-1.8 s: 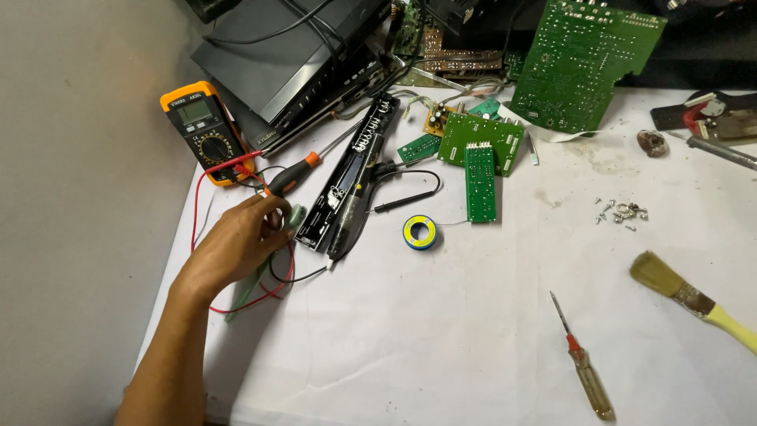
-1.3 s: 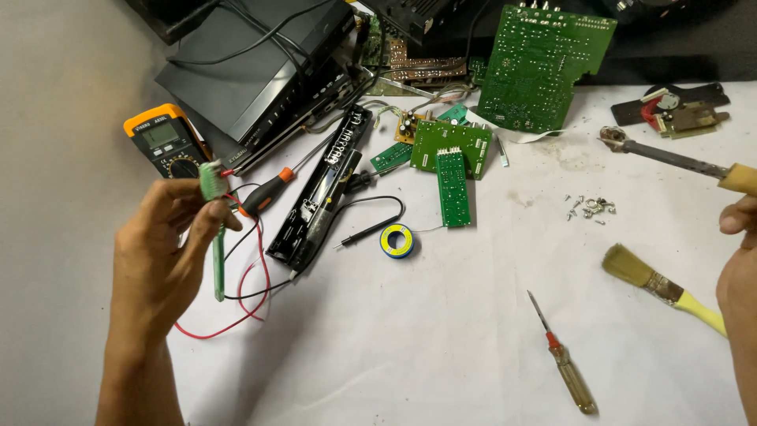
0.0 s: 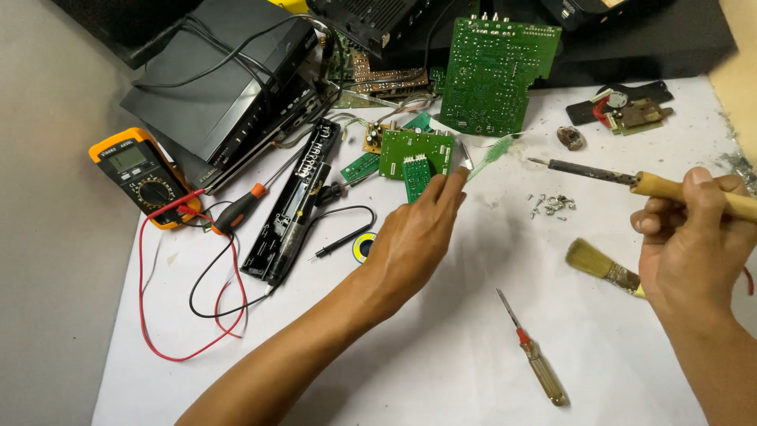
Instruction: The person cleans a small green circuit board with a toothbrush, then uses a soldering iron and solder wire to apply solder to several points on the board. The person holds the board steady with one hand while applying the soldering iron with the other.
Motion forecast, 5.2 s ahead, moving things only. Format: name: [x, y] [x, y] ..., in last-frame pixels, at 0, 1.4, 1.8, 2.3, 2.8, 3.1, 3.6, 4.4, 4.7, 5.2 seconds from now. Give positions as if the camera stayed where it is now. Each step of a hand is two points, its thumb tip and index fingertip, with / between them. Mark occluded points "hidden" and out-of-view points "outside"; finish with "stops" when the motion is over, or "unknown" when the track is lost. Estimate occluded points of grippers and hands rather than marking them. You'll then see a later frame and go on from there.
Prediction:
green toothbrush: [471, 175] [460, 196] [451, 196] [449, 197] [431, 194] [404, 192] [424, 226] [429, 206] [431, 205] [443, 198]
wooden-handled soldering iron: [648, 185] [609, 198] [615, 198] [600, 207] [614, 204] [620, 201] [617, 204] [627, 193] stops
left hand: [460, 203]/[461, 178] [454, 220]/[452, 206] [444, 215]/[440, 215] [438, 211]/[433, 228] [419, 210]/[418, 226] [398, 204]/[415, 214] [424, 217]/[449, 232] [423, 213]/[444, 220] [429, 223]/[433, 201] [433, 216]/[430, 214]
right hand: [697, 170]/[708, 207] [634, 212]/[638, 197] [644, 213]/[651, 211] [624, 216]/[631, 216] [638, 212]/[646, 213] [655, 221]/[659, 200] [656, 210]/[654, 195] [670, 189]/[668, 191] [670, 179]/[678, 198] [667, 194]/[656, 205]

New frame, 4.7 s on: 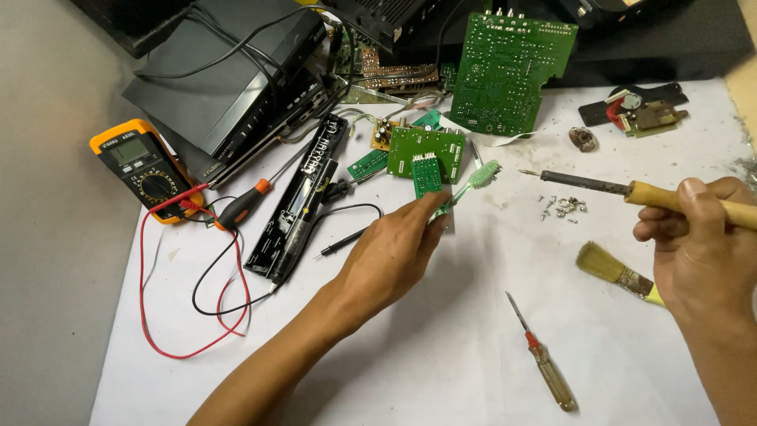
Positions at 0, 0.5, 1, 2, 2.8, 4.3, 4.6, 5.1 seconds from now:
green toothbrush: [448, 204] [459, 196] [458, 195] [485, 204] [457, 189] [233, 174] [227, 208] [218, 249]
wooden-handled soldering iron: [643, 194] [643, 197] [649, 194] [642, 197] [620, 203] [656, 161] [635, 171] [604, 182]
left hand: [443, 222]/[448, 199] [446, 214]/[442, 212] [448, 216]/[448, 214] [435, 227]/[473, 197] [449, 213]/[455, 182] [210, 203]/[212, 205] [197, 237]/[204, 207] [369, 225]/[373, 203]
right hand: [690, 182]/[697, 201] [687, 197]/[674, 208] [699, 189]/[694, 194] [687, 179]/[693, 213] [644, 219]/[650, 208] [686, 175]/[684, 158] [675, 176]/[667, 167] [631, 213]/[646, 195]

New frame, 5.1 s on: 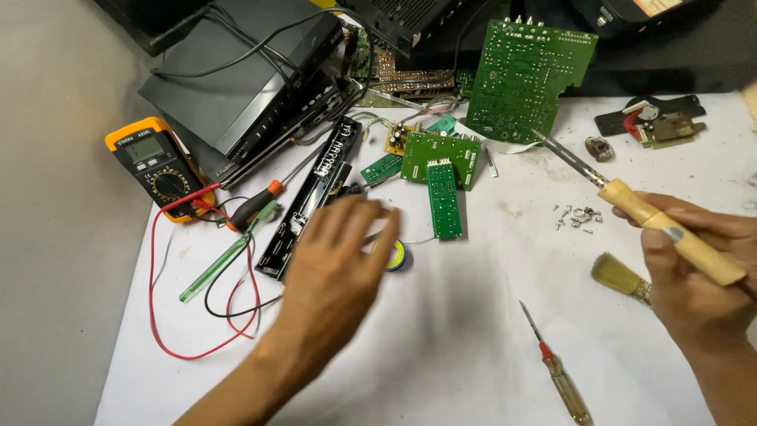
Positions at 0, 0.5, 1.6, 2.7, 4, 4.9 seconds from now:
wooden-handled soldering iron: [622, 196] [614, 226] [698, 174] [579, 202] [568, 210] [567, 224]
blue and yellow solder wire spool: [395, 254] [395, 254] [383, 254] [374, 229] [381, 227] [386, 229]
left hand: [384, 234]/[389, 212] [666, 252]/[702, 244] [399, 247]/[390, 227] [390, 218]/[389, 208] [399, 218]/[397, 210] [407, 218]/[398, 212]
right hand: [650, 228]/[664, 211] [659, 241]/[661, 263] [731, 199]/[717, 182] [607, 202]/[613, 197] [598, 205]/[597, 204] [600, 220]/[608, 220]

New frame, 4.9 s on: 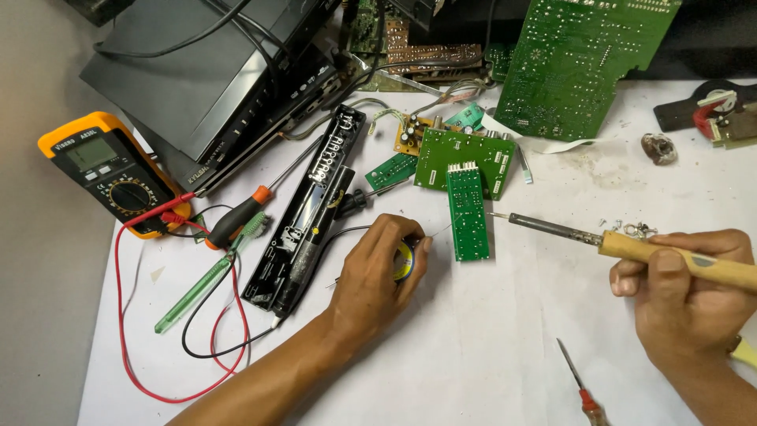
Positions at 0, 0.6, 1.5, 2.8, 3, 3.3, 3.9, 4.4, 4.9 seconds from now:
wooden-handled soldering iron: [620, 246] [611, 254] [606, 255] stops
left hand: [428, 243]/[417, 236] [431, 241]/[427, 238] stops
right hand: [667, 247]/[672, 244] [655, 254]/[657, 258] [649, 251]/[660, 256] [637, 255]/[648, 254] [636, 253]/[647, 254] [637, 254]/[648, 255] [635, 255]/[644, 256] [633, 255]/[646, 258] [643, 259]/[655, 257]

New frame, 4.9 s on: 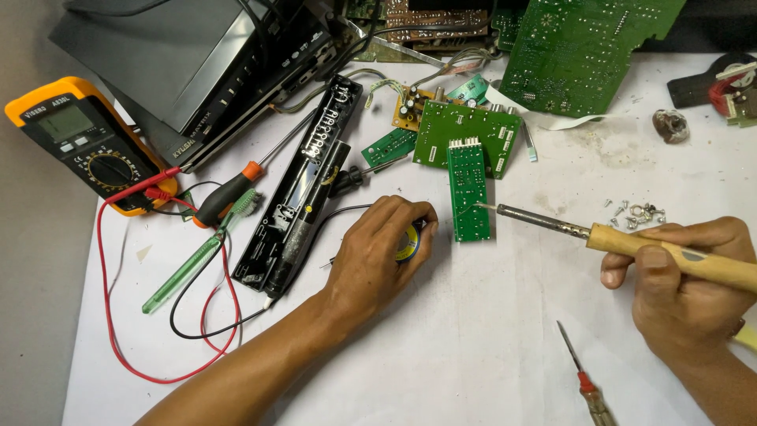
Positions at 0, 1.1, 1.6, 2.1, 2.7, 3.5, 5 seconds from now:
right hand: [653, 240]/[664, 239] [645, 240]/[658, 237] [650, 243]/[665, 238] [642, 241]/[658, 237] [636, 244]/[652, 236] [655, 235]/[665, 236] [654, 233]/[666, 236]

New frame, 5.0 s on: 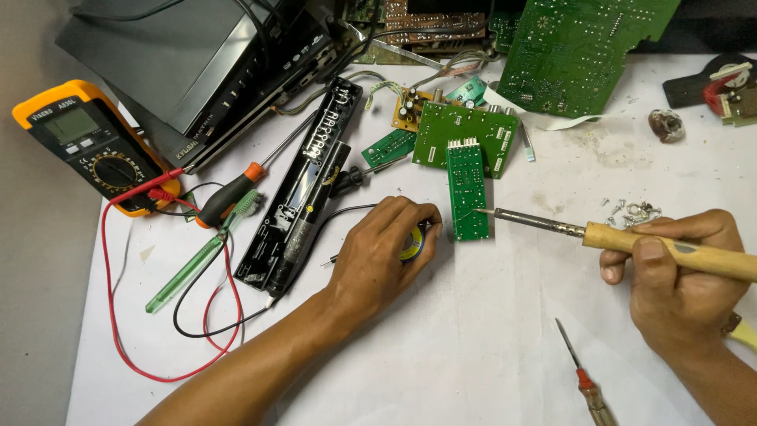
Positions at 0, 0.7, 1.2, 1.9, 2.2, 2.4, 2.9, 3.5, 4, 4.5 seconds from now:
wooden-handled soldering iron: [604, 237] [607, 237] [609, 236] [607, 236] [605, 236] [605, 236] [608, 235] [615, 226] [623, 233] [620, 236]
right hand: [650, 231]/[662, 234] [657, 231]/[665, 234] [655, 231]/[667, 234] [652, 231]/[662, 234] [650, 232]/[661, 233] [649, 230]/[660, 234] [656, 233]/[663, 233] [663, 225]/[671, 224] [666, 227]/[668, 229] [657, 229]/[660, 233]

